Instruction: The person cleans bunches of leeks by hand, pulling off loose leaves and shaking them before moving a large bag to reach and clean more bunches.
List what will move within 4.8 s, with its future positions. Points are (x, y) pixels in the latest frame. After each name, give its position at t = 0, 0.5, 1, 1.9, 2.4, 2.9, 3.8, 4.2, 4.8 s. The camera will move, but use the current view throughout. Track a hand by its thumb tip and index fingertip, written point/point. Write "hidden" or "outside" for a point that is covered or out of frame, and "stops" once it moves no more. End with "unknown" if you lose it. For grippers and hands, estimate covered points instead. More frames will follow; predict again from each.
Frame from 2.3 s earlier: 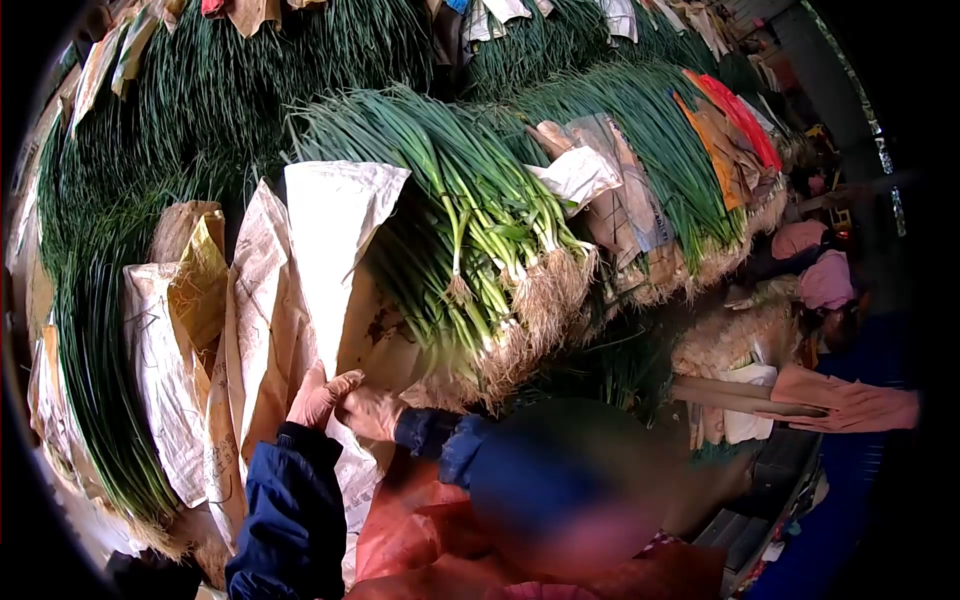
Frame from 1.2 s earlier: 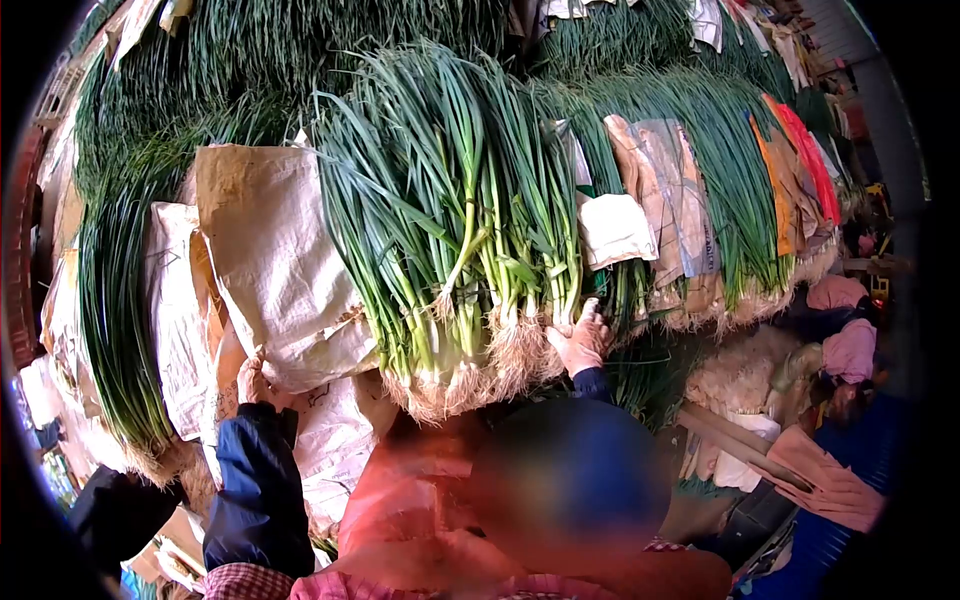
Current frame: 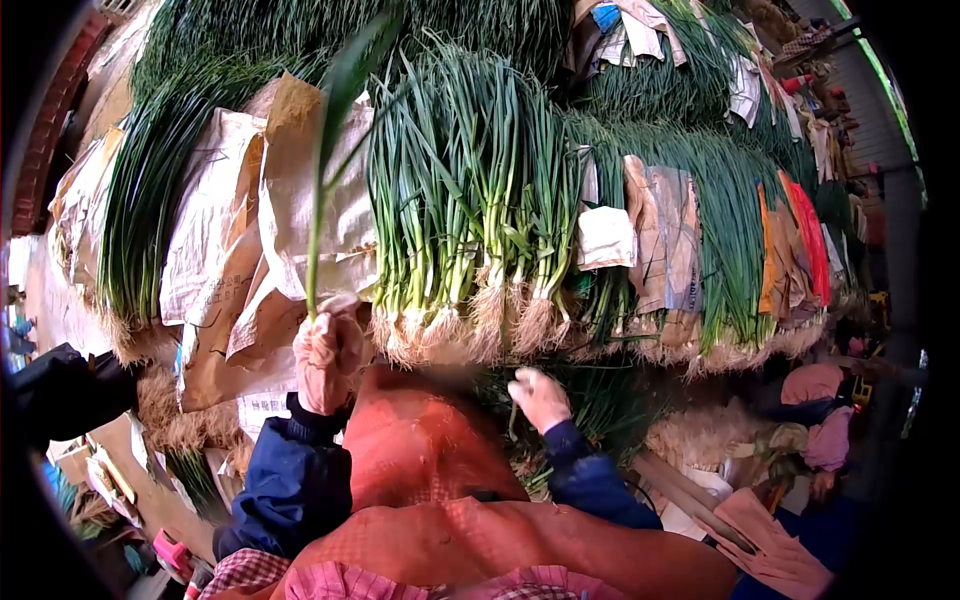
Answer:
bunch of leeks: (319, 210) (353, 292) (396, 318) (382, 342) (415, 343) (422, 336) (417, 324) (423, 323) (416, 341)
left hand: (333, 324)/(359, 316) (380, 410)/(379, 408) (422, 436)/(407, 434) (385, 438)/(379, 430) (425, 458)/(432, 448) (424, 447)/(421, 427) (408, 409)/(406, 394) (417, 421)/(425, 408) (422, 422)/(423, 414)
right hand: (512, 387)/(522, 374) (454, 381)/(459, 373) (438, 379)/(461, 344) (442, 392)/(448, 371) (420, 396)/(438, 401) (460, 333)/(463, 339) (433, 388)/(438, 385) (441, 384)/(449, 361) (434, 444)/(436, 442)

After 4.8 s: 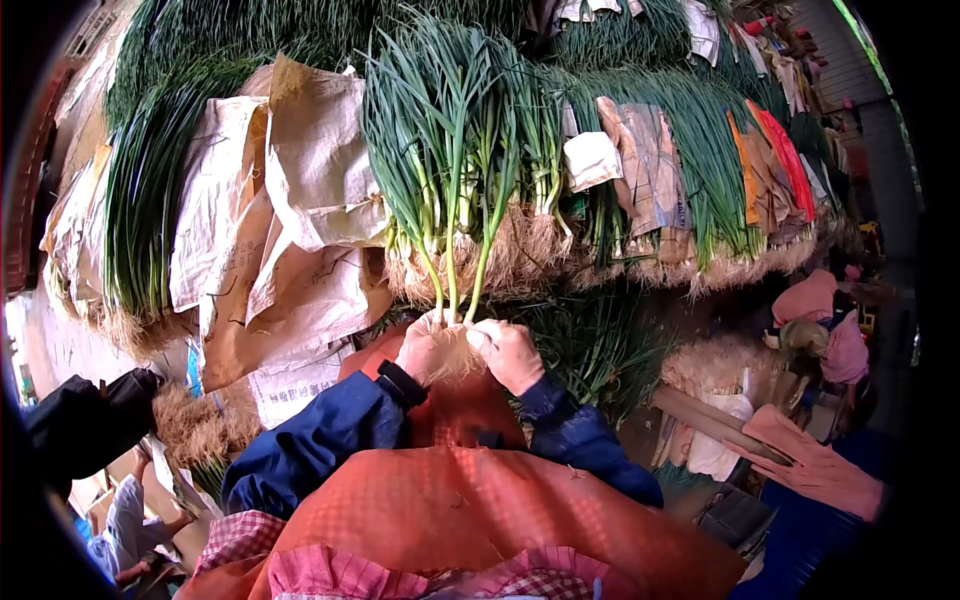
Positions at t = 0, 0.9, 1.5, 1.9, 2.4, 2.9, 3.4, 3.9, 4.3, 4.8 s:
bunch of leeks: (442, 240) (474, 242) (449, 231) (418, 223) (402, 261) (382, 277) (302, 258) (357, 240) (417, 245) (423, 260)
single leek: (486, 247) (559, 244) hidden hidden hidden hidden hidden hidden hidden hidden
few thin leeks: hidden hidden hidden (546, 160) (495, 220) (414, 247) (608, 349) hidden hidden hidden
left hand: (457, 324)/(457, 316) (475, 344)/(470, 356) (451, 345)/(460, 330) (420, 311)/(451, 323) (424, 350)/(438, 340) (418, 396)/(439, 383) (350, 332)/(359, 311) (425, 302)/(422, 298) (489, 332)/(475, 322) (449, 329)/(455, 324)
right hand: (473, 336)/(474, 337) (507, 317)/(499, 325) (514, 262)/(510, 259) (529, 212)/(532, 209) (464, 296)/(457, 290) (382, 317)/(381, 313) (545, 390)/(552, 386) (457, 229)/(458, 225) (497, 324)/(493, 321) (473, 292)/(459, 286)

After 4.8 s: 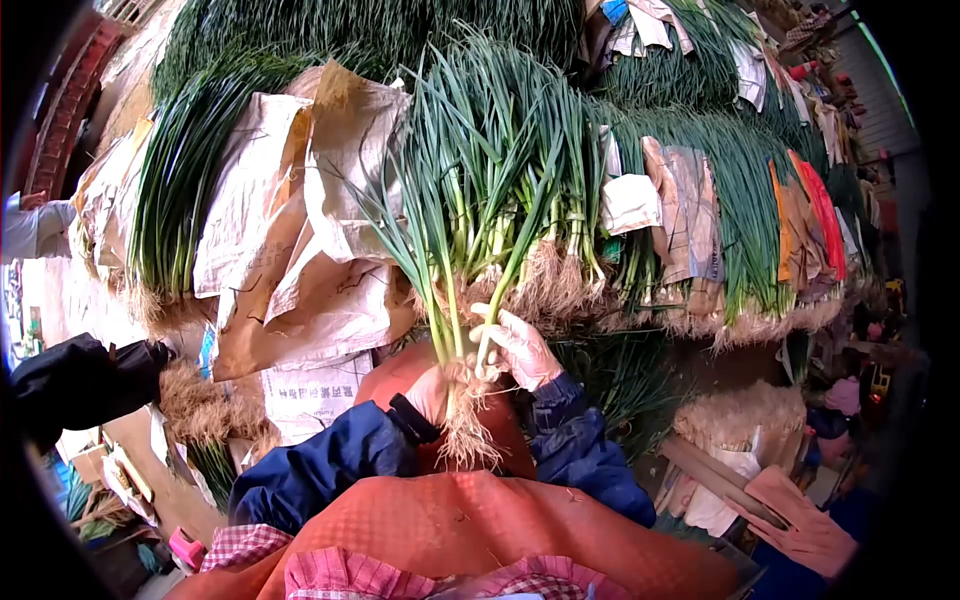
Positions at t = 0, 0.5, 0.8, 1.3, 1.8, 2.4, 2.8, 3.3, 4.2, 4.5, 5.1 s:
bunch of leeks: (450, 292) (434, 280) (432, 283) (418, 271) (423, 267) (420, 271) (381, 249) (414, 252) (372, 249) (396, 257) (424, 268)
handful of leeks: hidden hidden hidden hidden hidden hidden hidden (531, 201) (502, 190) (501, 243) (512, 259)
left hand: (466, 365)/(474, 362) (457, 378)/(466, 365) (457, 370)/(459, 358) (434, 356)/(445, 350) (453, 355)/(451, 354) (440, 355)/(454, 343) (408, 331)/(407, 339) (442, 327)/(440, 323) (387, 356)/(391, 346) (427, 336)/(438, 327) (442, 338)/(442, 328)
right hand: (496, 331)/(484, 322) (474, 328)/(463, 331) (477, 327)/(470, 329) (477, 296)/(487, 292) (463, 314)/(459, 319) (466, 331)/(461, 339) (586, 246)/(595, 246) (527, 237)/(528, 245) (472, 237)/(476, 240) (489, 302)/(482, 296) (475, 315)/(480, 316)

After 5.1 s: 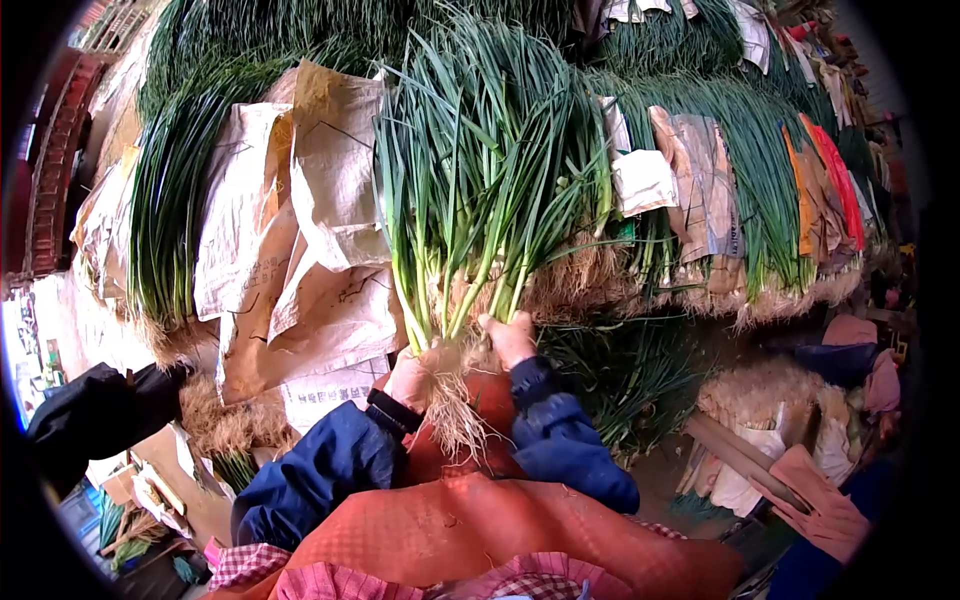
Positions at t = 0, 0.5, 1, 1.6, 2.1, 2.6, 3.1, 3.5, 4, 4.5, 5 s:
bunch of leeks: (420, 277) (431, 275) (425, 277) (448, 290) (434, 290) (438, 293) (451, 296) (438, 299) (395, 288) (394, 250) (457, 257)
handful of leeks: (518, 255) (553, 276) (512, 270) (518, 289) (531, 250) (545, 256) (540, 350) (571, 297) (640, 344) hidden hidden
left hand: (445, 353)/(445, 341) (462, 357)/(461, 342) (471, 369)/(464, 339) (472, 379)/(472, 356) (444, 383)/(449, 367) (441, 371)/(453, 359) (480, 391)/(478, 358) (453, 383)/(462, 363) (404, 381)/(413, 355) (406, 338)/(417, 323) (477, 354)/(483, 336)
right hand: (482, 318)/(487, 319) (528, 355)/(525, 368) (483, 345)/(482, 348) (505, 373)/(504, 389) (490, 299)/(488, 294) (501, 315)/(491, 310) (533, 423)/(522, 419) (527, 375)/(521, 375) (591, 405)/(591, 407) (586, 222)/(597, 223) (516, 316)/(525, 300)

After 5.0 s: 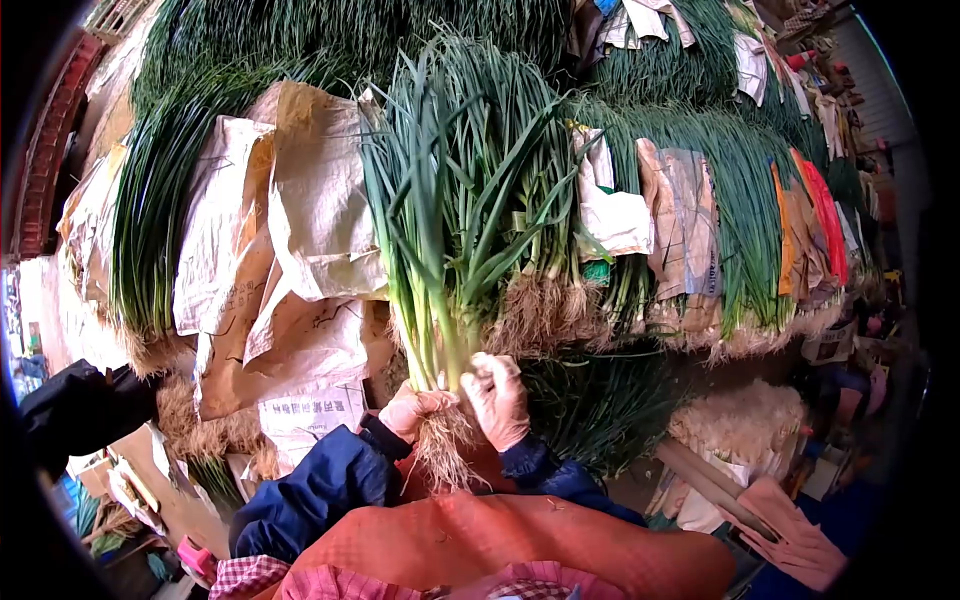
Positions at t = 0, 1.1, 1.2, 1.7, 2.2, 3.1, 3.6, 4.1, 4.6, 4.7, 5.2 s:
bunch of leeks: (425, 307) (397, 347) (390, 346) (396, 347) (354, 334) (343, 307) (358, 333) (383, 342) (386, 347) (385, 335) (373, 345)
leek with leafy weed: hidden (464, 315) (453, 302) (542, 343) (599, 383) hidden hidden hidden hidden hidden hidden
handful of leeks: hidden hidden hidden hidden hidden (521, 219) (481, 230) (503, 291) stops
loose leek leaf: hidden hidden hidden hidden hidden hidden hidden hidden hidden (398, 337) (447, 300)
left hand: (440, 401)/(447, 383) (406, 416)/(428, 408) (410, 427)/(427, 407) (420, 438)/(423, 417) (387, 423)/(393, 403) (358, 401)/(368, 398) (379, 419)/(390, 403) (419, 422)/(415, 410) (420, 418)/(418, 403) (412, 412)/(414, 399) (401, 420)/(406, 414)
right hand: (477, 371)/(488, 354) (444, 386)/(442, 377) (430, 367)/(432, 362) (493, 412)/(484, 411) (552, 463)/(550, 457) (511, 328)/(535, 290) (470, 301)/(492, 293) (435, 393)/(444, 396) (422, 397)/(419, 395) (454, 417)/(444, 415) (441, 358)/(444, 360)

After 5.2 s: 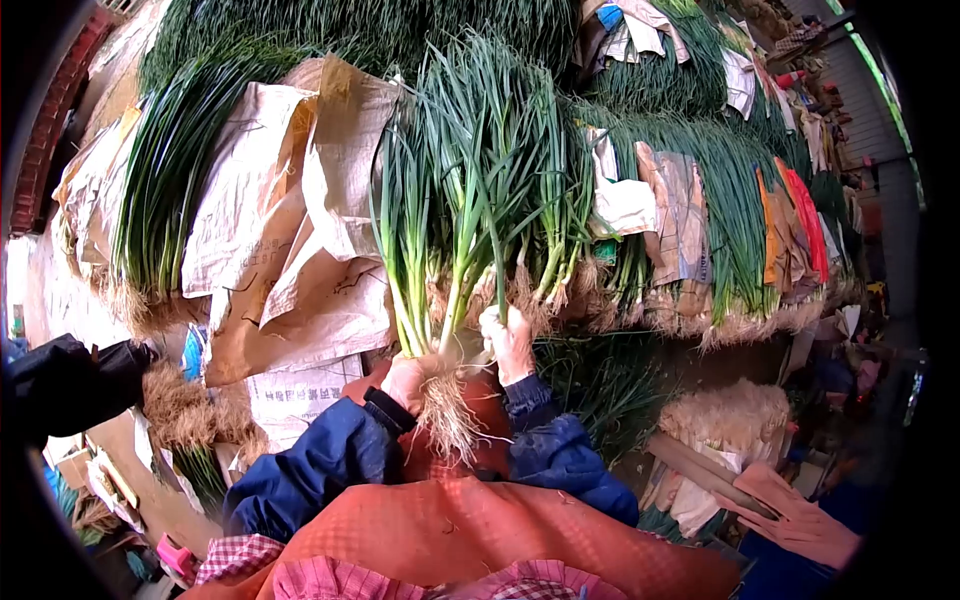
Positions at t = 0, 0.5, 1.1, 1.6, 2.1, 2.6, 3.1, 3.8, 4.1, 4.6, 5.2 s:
bunch of leeks: (426, 285) (431, 280) (457, 280) (440, 258) (458, 277) (449, 279) (436, 276) (438, 290) (443, 282) (451, 293) (403, 274)
handful of leeks: (559, 225) (559, 225) (559, 225) (588, 212) hidden hidden hidden hidden hidden hidden hidden
loose leek leaf: (495, 247) (602, 351) hidden hidden hidden hidden hidden hidden hidden hidden hidden
left hand: (451, 360)/(454, 355) (443, 355)/(454, 352) (464, 369)/(476, 356) (464, 349)/(477, 333) (481, 353)/(492, 348) (457, 372)/(472, 367) (456, 368)/(475, 354) (453, 380)/(465, 378) (436, 370)/(451, 359) (445, 381)/(458, 376) (421, 360)/(430, 354)
right hand: (487, 302)/(489, 305) (550, 398)/(560, 384) (496, 377)/(499, 378) (567, 271)/(566, 273) (527, 336)/(530, 342) (482, 335)/(479, 338) (527, 323)/(532, 321) (494, 321)/(503, 313) (535, 362)/(520, 369) (482, 331)/(476, 335) (492, 272)/(491, 270)

